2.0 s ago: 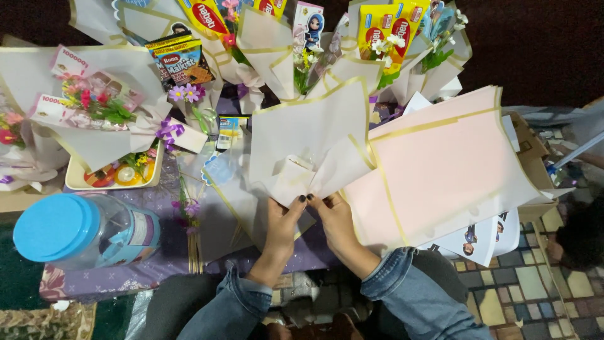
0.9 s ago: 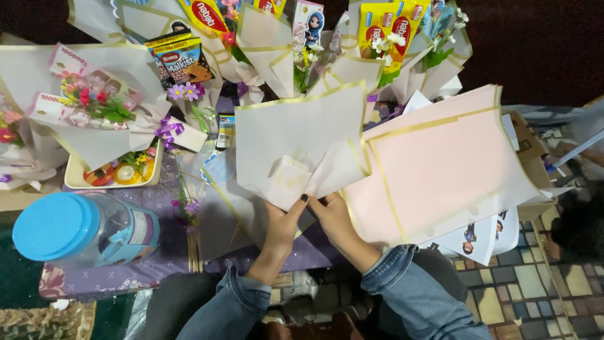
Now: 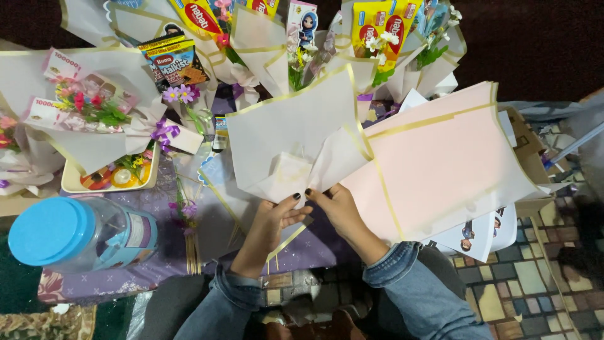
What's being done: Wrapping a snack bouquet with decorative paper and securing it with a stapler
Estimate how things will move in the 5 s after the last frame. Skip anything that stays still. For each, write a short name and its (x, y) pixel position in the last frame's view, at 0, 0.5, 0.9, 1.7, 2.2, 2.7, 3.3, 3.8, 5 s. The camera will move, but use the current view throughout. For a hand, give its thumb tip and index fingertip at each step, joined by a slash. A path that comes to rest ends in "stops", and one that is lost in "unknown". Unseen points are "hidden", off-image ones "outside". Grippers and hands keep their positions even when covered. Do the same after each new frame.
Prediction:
translucent gold-edged wrapping paper with small box base: (298, 138) (299, 138) (303, 141) (292, 137) (247, 124) (217, 110) (210, 107) (210, 109) (230, 119)
small blue tape dispenser: hidden hidden hidden hidden hidden (311, 139) (311, 136) (309, 144) (293, 200)
left hand: (301, 195)/(296, 192) (304, 193)/(266, 177) (300, 192)/(276, 180) (293, 187)/(287, 179) (260, 175)/(253, 165) (239, 170)/(231, 156) (233, 169)/(224, 155) (234, 168)/(225, 154) (253, 166)/(243, 156)
right hand: (310, 191)/(309, 182) (307, 193)/(305, 182) (304, 196)/(303, 183) (306, 192)/(305, 181) (344, 169)/(342, 157) (324, 169)/(323, 162) (305, 163)/(305, 148) (315, 162)/(316, 151) (307, 214)/(305, 196)

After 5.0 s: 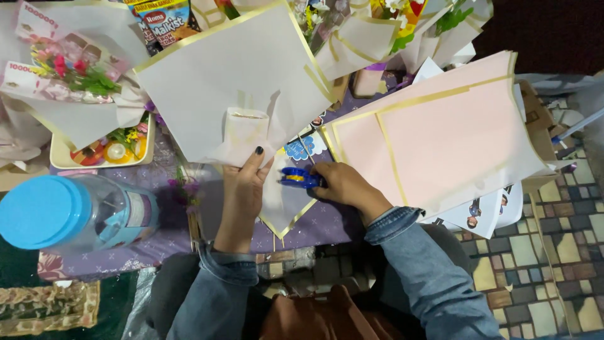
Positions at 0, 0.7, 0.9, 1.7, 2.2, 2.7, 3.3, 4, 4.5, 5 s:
translucent gold-edged wrapping paper with small box base: (234, 89) (270, 97) (265, 96) (276, 102) (298, 85) (313, 92) (321, 97) stops
small blue tape dispenser: (299, 178) (299, 183) (298, 182) (309, 179) (318, 181) (320, 177) (322, 178) (325, 183) stops
left hand: (261, 143)/(249, 131) (297, 150)/(278, 136) (293, 148)/(274, 134) (303, 157)/(283, 142) (324, 144)/(302, 132) (331, 140)/(314, 130) (331, 146)/(314, 134) stops
right hand: (315, 192)/(312, 173) (311, 201)/(309, 177) (310, 197)/(309, 177) (322, 193)/(320, 164) (322, 188)/(318, 174) (314, 178)/(318, 180) (315, 174)/(319, 175) (336, 179)/(342, 178) (343, 179)/(345, 178) (337, 181)/(342, 177)

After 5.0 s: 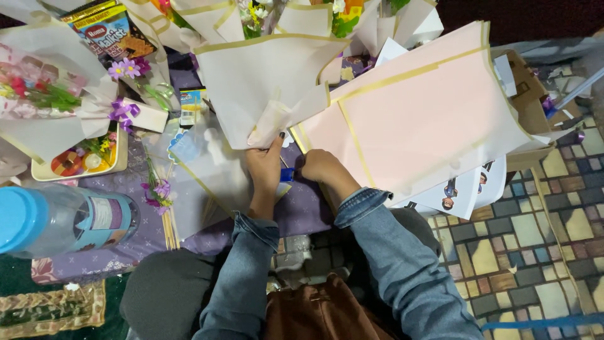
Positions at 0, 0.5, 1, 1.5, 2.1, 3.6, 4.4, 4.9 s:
translucent gold-edged wrapping paper with small box base: (267, 92) (264, 91) (243, 93) (240, 110) (230, 113) (226, 114) stops
left hand: (283, 138)/(266, 126) (281, 138)/(264, 125) (264, 138)/(251, 127) (247, 154)/(250, 152) (243, 151)/(239, 145) (243, 147)/(239, 139) (248, 151)/(236, 136) (252, 155)/(237, 141)
right hand: (300, 172)/(308, 168) (298, 172)/(307, 168) (292, 142)/(291, 144) (275, 146)/(275, 147) (270, 155)/(272, 157) (263, 162)/(265, 164) stops

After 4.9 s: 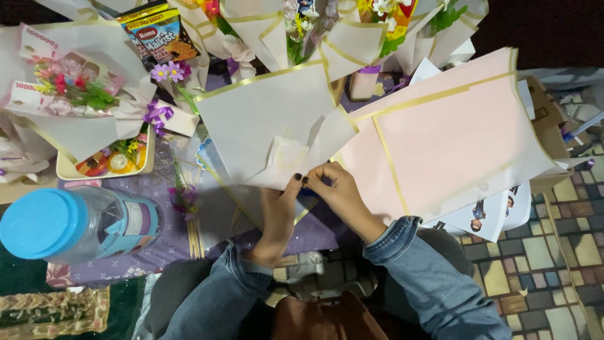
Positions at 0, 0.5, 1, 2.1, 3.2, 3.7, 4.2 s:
left hand: (302, 170)/(284, 154) (307, 172)/(293, 153) (311, 176)/(296, 155) (313, 176)/(298, 155) (310, 169)/(302, 148) (303, 169)/(293, 151) (291, 161)/(285, 152)
right hand: (307, 178)/(307, 179) (307, 176)/(308, 179) (310, 177)/(313, 179) (308, 178)/(326, 171) (307, 176)/(312, 180) (304, 174)/(311, 177) (307, 175)/(308, 172)

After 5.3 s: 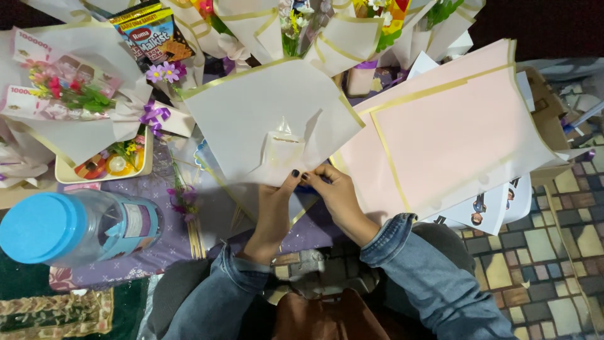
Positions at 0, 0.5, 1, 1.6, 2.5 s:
translucent gold-edged wrapping paper with small box base: (274, 123) (279, 124) (274, 126) (267, 127) (281, 96)
left hand: (302, 164)/(291, 147) (312, 170)/(304, 150) (301, 165)/(295, 153) (287, 156)/(288, 160) (315, 135)/(292, 123)
right hand: (303, 175)/(303, 175) (311, 170)/(318, 180) (310, 167)/(310, 175) (328, 170)/(318, 166) (314, 178)/(314, 179)

